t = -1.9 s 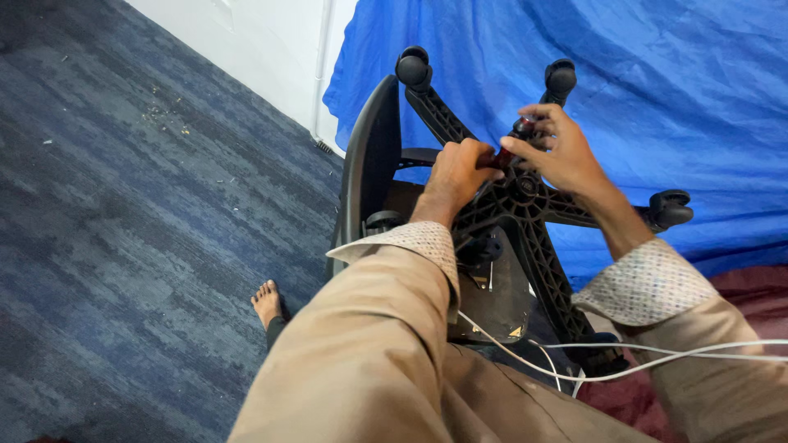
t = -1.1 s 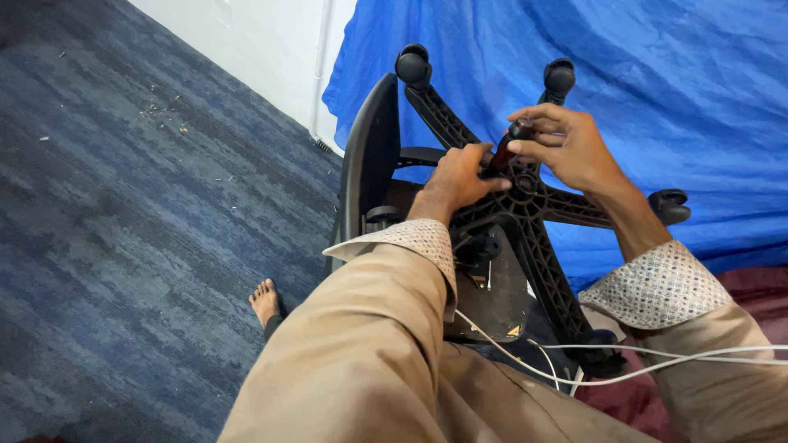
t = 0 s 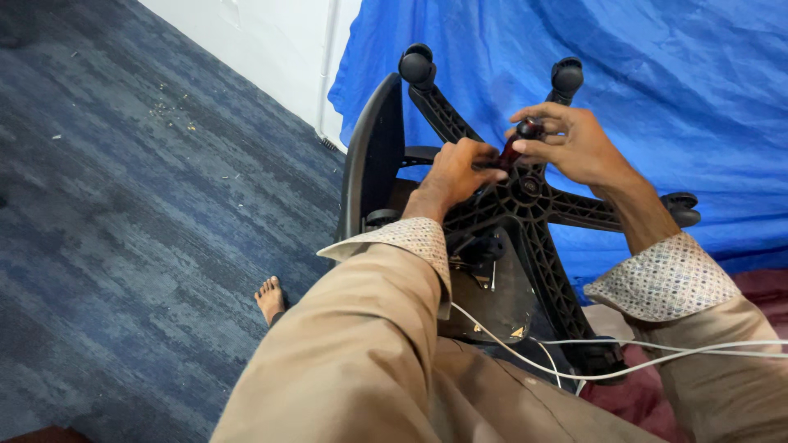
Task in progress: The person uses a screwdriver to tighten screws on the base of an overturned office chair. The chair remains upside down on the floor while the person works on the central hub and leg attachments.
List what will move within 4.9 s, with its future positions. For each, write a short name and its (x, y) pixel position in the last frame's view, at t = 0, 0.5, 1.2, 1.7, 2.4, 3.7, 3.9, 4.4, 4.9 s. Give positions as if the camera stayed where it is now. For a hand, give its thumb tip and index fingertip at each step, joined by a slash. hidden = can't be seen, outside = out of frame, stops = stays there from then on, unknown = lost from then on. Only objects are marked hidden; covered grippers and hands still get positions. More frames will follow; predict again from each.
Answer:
red and black screwdriver: (512, 149) (511, 151) (529, 150) (520, 156) (506, 147) stops
left hand: (506, 175)/(500, 152) (507, 180)/(498, 152) (471, 216)/(463, 210) (472, 216)/(463, 203) (515, 165)/(494, 156) (495, 172)/(485, 164) (499, 179)/(486, 163) (494, 172)/(485, 167) (496, 176)/(486, 171)
right hand: (518, 146)/(513, 123) (515, 147)/(513, 120) (534, 140)/(545, 114) (519, 154)/(532, 125) (498, 129)/(522, 118) (511, 132)/(510, 115) (507, 145)/(513, 121) (514, 139)/(515, 112) (513, 141)/(515, 115)

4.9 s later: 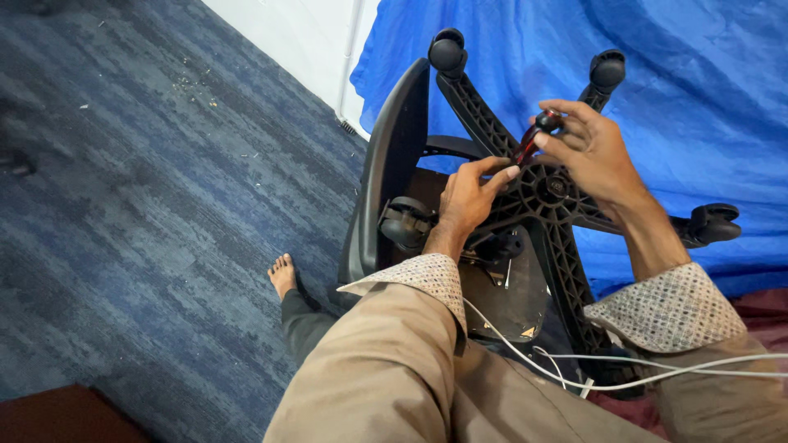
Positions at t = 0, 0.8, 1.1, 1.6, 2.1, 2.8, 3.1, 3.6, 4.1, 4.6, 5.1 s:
right hand: (537, 137)/(542, 108) (520, 131)/(549, 119) (538, 134)/(542, 106) (519, 126)/(534, 112) (516, 124)/(540, 131) (536, 129)/(538, 107) (525, 133)/(548, 122) (530, 143)/(538, 127) (533, 142)/(535, 132) (533, 142)/(534, 124) (537, 141)/(536, 119)

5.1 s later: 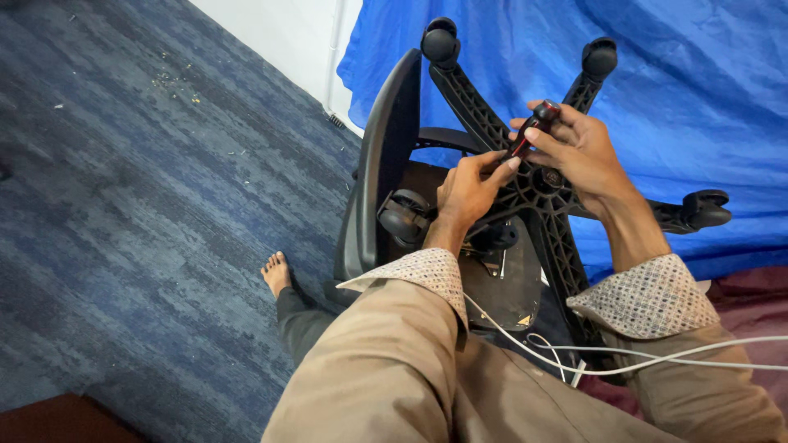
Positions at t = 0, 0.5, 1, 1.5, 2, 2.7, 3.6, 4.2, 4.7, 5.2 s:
right hand: (533, 132)/(532, 110) (540, 129)/(539, 104) (542, 136)/(536, 119) (542, 138)/(537, 118) (541, 132)/(535, 121) (532, 132)/(530, 116) (537, 128)/(534, 116) (540, 140)/(537, 117) (541, 146)/(536, 124) (541, 139)/(540, 115)

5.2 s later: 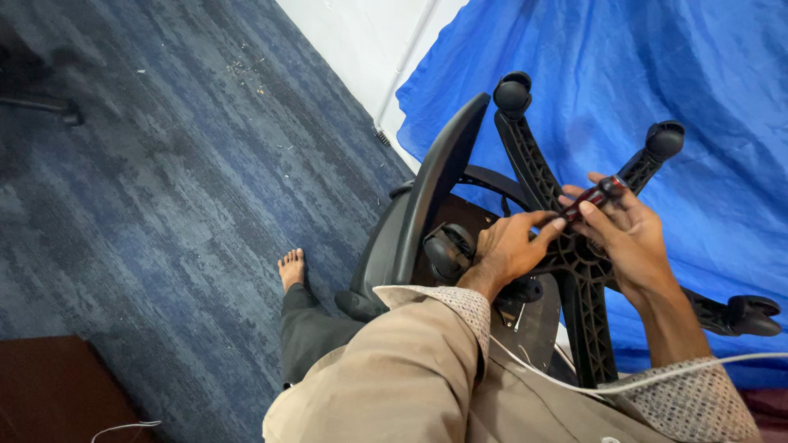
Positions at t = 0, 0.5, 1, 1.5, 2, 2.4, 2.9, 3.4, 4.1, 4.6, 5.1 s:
red and black screwdriver: (581, 207) (580, 203) (580, 204) (572, 201) (566, 202) (568, 203) (573, 205) (572, 207) (572, 206) (574, 206) (622, 220)
left hand: (565, 223)/(554, 216) (563, 227)/(553, 215) (562, 233)/(549, 219) (558, 234)/(545, 217) (552, 231)/(537, 208) (553, 235)/(539, 215) (552, 228)/(542, 215) (556, 229)/(547, 216) (551, 226)/(543, 219) (549, 223)/(541, 219) (524, 273)/(523, 261)
right hand: (588, 207)/(591, 183) (580, 204)/(579, 185) (557, 203)/(578, 199) (565, 213)/(567, 196) (562, 213)/(568, 186) (565, 207)/(569, 183) (563, 200)/(573, 185) (558, 198)/(566, 189) (580, 206)/(577, 186) (571, 210)/(572, 189) (634, 206)/(638, 203)

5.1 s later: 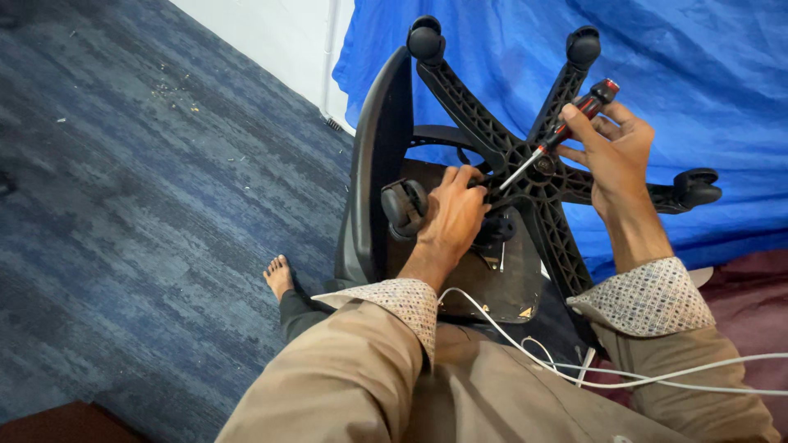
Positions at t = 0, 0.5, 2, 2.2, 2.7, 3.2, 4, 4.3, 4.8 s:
red and black screwdriver: (563, 129) (557, 139) (521, 137) (524, 140) (517, 134) stops
left hand: (488, 208)/(485, 197) (471, 217)/(478, 205) (503, 172)/(499, 162) (520, 177)/(500, 157) (509, 165)/(494, 155) (514, 174)/(495, 159) (506, 166)/(496, 159) (511, 167)/(496, 156) (511, 171)/(496, 155)
right hand: (570, 112)/(575, 108) (557, 123)/(563, 116) (522, 129)/(523, 97) (506, 127)/(520, 131) (498, 126)/(510, 118) (498, 133)/(512, 129) (522, 135)/(520, 104) (491, 128)/(509, 125) (498, 131)/(513, 125)

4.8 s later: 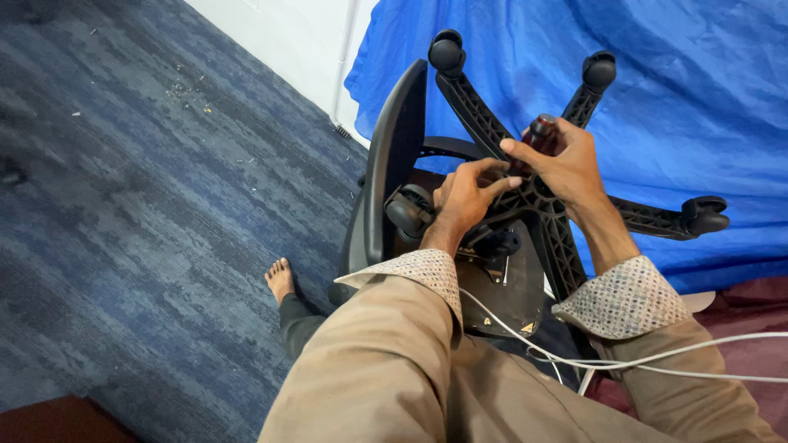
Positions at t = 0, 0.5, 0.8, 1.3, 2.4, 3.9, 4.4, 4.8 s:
left hand: (521, 183)/(506, 168) (520, 183)/(505, 170) (522, 187)/(506, 165) (523, 188)/(505, 167) (524, 187)/(503, 179) (522, 187)/(507, 180) (517, 183)/(507, 177) (523, 192)/(507, 184)
right hand: (510, 144)/(524, 139) (503, 141)/(517, 140) (529, 145)/(527, 129) (524, 148)/(529, 126) (519, 143)/(535, 131) (523, 152)/(526, 146) stops

